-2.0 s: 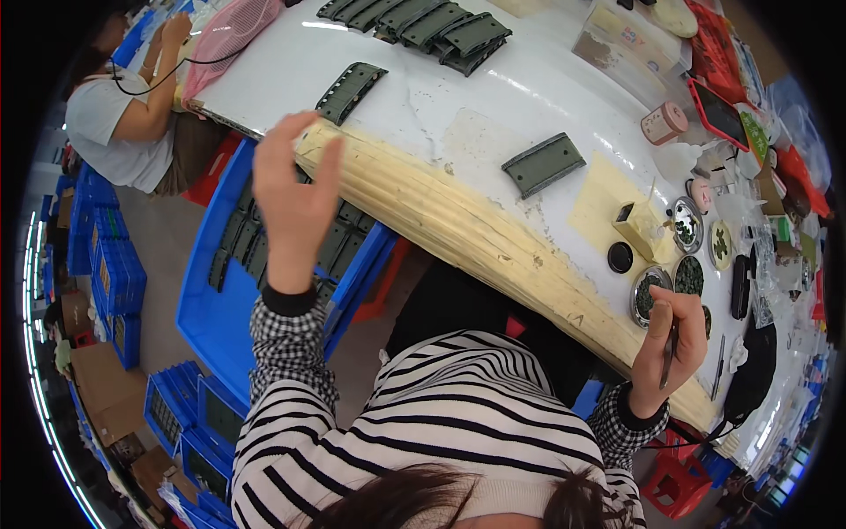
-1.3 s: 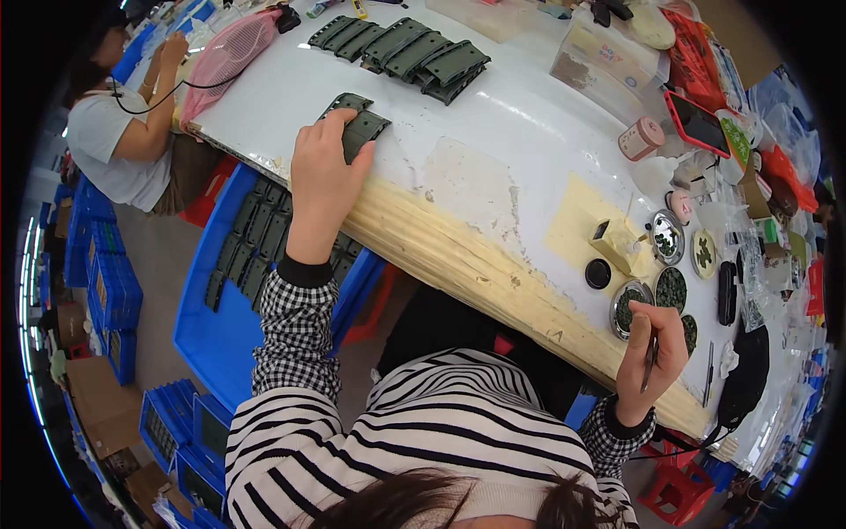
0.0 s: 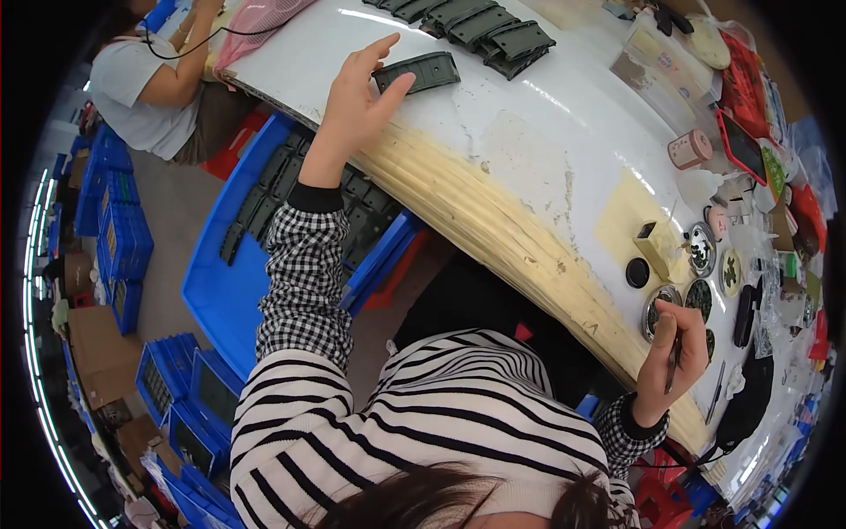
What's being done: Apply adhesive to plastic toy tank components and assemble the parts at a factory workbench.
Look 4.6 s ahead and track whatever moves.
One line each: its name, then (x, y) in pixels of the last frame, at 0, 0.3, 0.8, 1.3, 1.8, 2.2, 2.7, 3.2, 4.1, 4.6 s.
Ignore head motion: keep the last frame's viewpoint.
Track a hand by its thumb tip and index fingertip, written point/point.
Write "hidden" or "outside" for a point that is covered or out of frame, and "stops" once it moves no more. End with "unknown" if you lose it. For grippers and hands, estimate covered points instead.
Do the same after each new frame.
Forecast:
dark green plastic tank hull part: (416, 73) (430, 71) (436, 65) (242, 277) (236, 243) (241, 252) stops
dark green plastic tank hull part: hidden hidden hidden (319, 226) (319, 226) (319, 226) (306, 208) (399, 205) (415, 226) (242, 251)
metal tweezers: (673, 362) (676, 359) (672, 354) (676, 344) (675, 353) (673, 359) (674, 363) (667, 365) (660, 375) (662, 363)
left hand: (410, 82)/(395, 35) (420, 77)/(403, 43) (437, 82)/(436, 42) (242, 291)/(235, 269) (242, 246)/(223, 238) (324, 226)/(293, 200) (314, 207)/(288, 177) (367, 236)/(356, 171) (377, 256)/(365, 187) (235, 272)/(221, 250)
right hand: (666, 309)/(664, 306) (669, 312)/(665, 310) (664, 305)/(660, 303) (665, 293)/(661, 290) (666, 304)/(662, 301) (664, 310)/(661, 310) (667, 313)/(662, 311) (659, 317)/(658, 315) (654, 321)/(652, 319) (655, 317)/(650, 313)

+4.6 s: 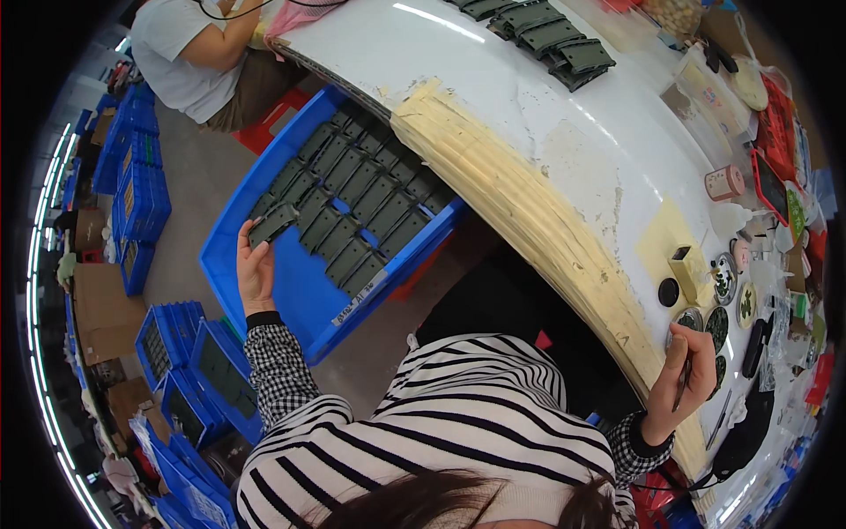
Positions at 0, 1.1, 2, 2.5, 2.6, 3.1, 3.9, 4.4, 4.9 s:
dark green plastic tank hull part: (272, 225) (281, 244) stops
dark green plastic tank hull part: (583, 57) (583, 57) (603, 60) (661, 251) (663, 271) (668, 295) (670, 331) (665, 312) (637, 250)
metal tweezers: (683, 378) (697, 399) (695, 402) (686, 377) (685, 378) (682, 374) (695, 398) (686, 389) (711, 394)
left hand: (263, 244)/(250, 221) (527, 98)/(517, 66) (608, 79)/(611, 44) (658, 280)/(688, 220) (658, 298)/(689, 240) (656, 312)/(700, 267) (660, 351)/(677, 287) (643, 314)/(683, 261) (644, 237)/(659, 237)
right hand: (682, 334)/(677, 330) (695, 348)/(696, 346) (691, 358)/(696, 355) (674, 334)/(686, 326) (671, 330)/(695, 310) (661, 326)/(691, 304) (672, 355)/(692, 332) (669, 345)/(680, 335) (746, 418)/(698, 362)

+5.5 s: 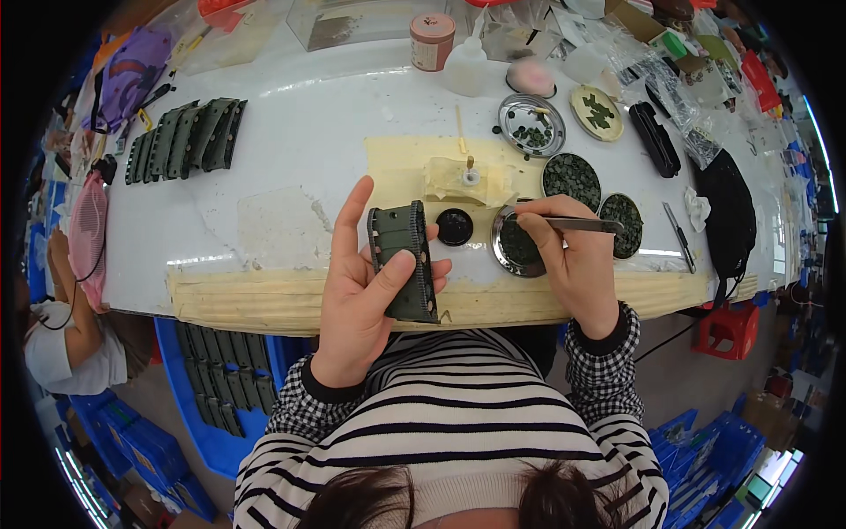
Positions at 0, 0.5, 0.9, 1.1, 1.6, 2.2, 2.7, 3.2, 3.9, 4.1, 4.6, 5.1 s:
dark green plastic tank hull part: (403, 262) (404, 265) (459, 295) (455, 293) (442, 264) (441, 265) (441, 262) (441, 261) (438, 262) (437, 263) (368, 235) (351, 248)
metal tweezers: (568, 222) (581, 230) (552, 255) (544, 255) (539, 287) (537, 287) (534, 288) (533, 283) (531, 277) (531, 279) (550, 250) (526, 245)
left hand: (404, 251)/(392, 194) (390, 252)/(411, 258) (432, 247)/(463, 286) (432, 246)/(456, 290) (416, 236)/(446, 269) (413, 235)/(449, 264) (416, 234)/(448, 260) (417, 236)/(449, 258) (416, 240)/(448, 264) (415, 241)/(447, 267) (379, 243)/(357, 183) (356, 247)/(343, 201)
right hand: (524, 220)/(526, 214) (533, 222)/(528, 213) (506, 259)/(479, 257) (494, 262)/(471, 260) (480, 288)/(468, 259) (473, 291)/(462, 254) (468, 293)/(460, 253) unknown

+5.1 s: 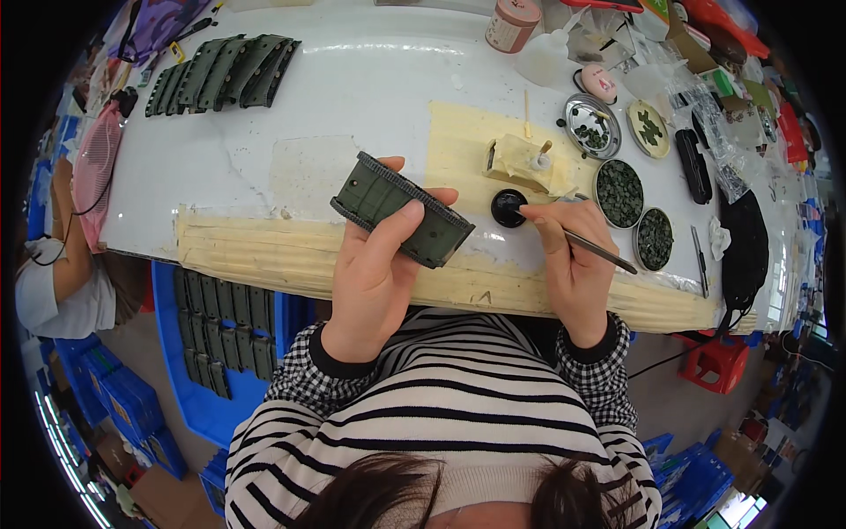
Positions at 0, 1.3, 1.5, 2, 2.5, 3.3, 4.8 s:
dark green plastic tank hull part: (402, 210) (434, 221) (436, 221) (435, 221) (438, 221) (438, 225) (476, 227)
metal tweezers: (578, 239) (591, 277) (593, 278) (595, 280) (596, 281) (581, 299) (595, 328)
left hand: (412, 209)/(399, 160) (431, 203)/(433, 174) (431, 203)/(435, 176) (437, 204)/(435, 175) (440, 205)/(440, 178) (436, 205)/(439, 179) (470, 205)/(490, 180)
right hand: (538, 219)/(533, 212) (547, 259)/(526, 243) (545, 261)/(526, 245) (541, 261)/(526, 246) (543, 261)/(526, 246) (528, 271)/(520, 252) (537, 317)/(553, 283)

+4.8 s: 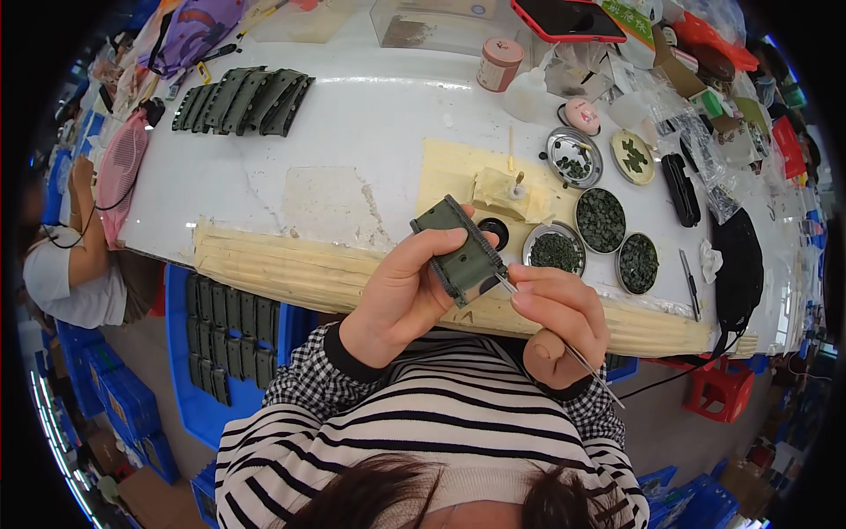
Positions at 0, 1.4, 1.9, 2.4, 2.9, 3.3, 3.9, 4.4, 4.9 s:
dark green plastic tank hull part: (459, 250) (458, 259) (456, 260) (455, 260) (429, 229) (439, 238) (452, 254) (478, 274) (477, 279)
metal tweezers: (562, 340) (563, 347) (561, 348) (557, 348) (603, 272) (591, 262) (589, 257) (580, 287) (544, 348)
left hand: (451, 230)/(473, 209) (452, 237)/(473, 217) (450, 235)/(472, 215) (447, 239)/(467, 223) (436, 228)/(437, 195) (445, 236)/(432, 180) (453, 237)/(463, 247) (480, 250)/(484, 275) (469, 242)/(479, 278)
right hand: (509, 331)/(518, 296) (510, 349)/(512, 308) (505, 351)/(511, 308) (499, 350)/(506, 308) (572, 253)/(567, 246) (557, 246)/(557, 241) (558, 238)/(555, 233) (528, 278)/(511, 267) (488, 344)/(490, 291)

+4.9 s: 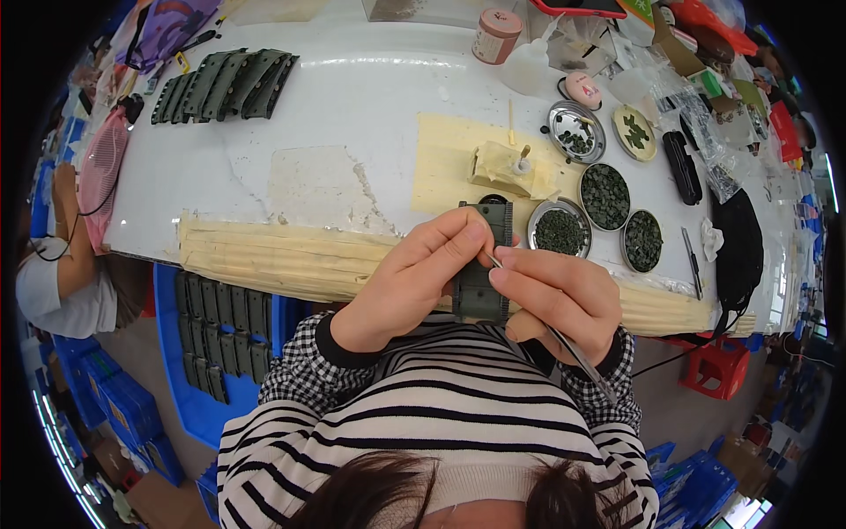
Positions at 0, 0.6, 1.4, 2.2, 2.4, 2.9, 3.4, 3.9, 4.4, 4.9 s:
dark green plastic tank hull part: (482, 261) (481, 258) (484, 260) (413, 217) (413, 214) (412, 217) (433, 221) stops
metal tweezers: (558, 333) (547, 339) (555, 332) (567, 245) (568, 245) (594, 275) (562, 295) (558, 296) (555, 310) (560, 321)
left hand: (472, 222)/(484, 259) (479, 232)/(487, 257) (481, 231)/(486, 260) (409, 212)/(412, 164) (411, 213)/(411, 171) (403, 198)/(401, 164) (421, 202)/(419, 170) stops
right hand: (498, 330)/(499, 274) (489, 329)/(496, 275) (498, 322)/(502, 271) (525, 226)/(520, 217) (524, 226)/(521, 217) (558, 261)/(537, 249) (528, 284)/(501, 267) (526, 282)/(498, 265) (517, 291)/(496, 273) (515, 302)/(498, 279)

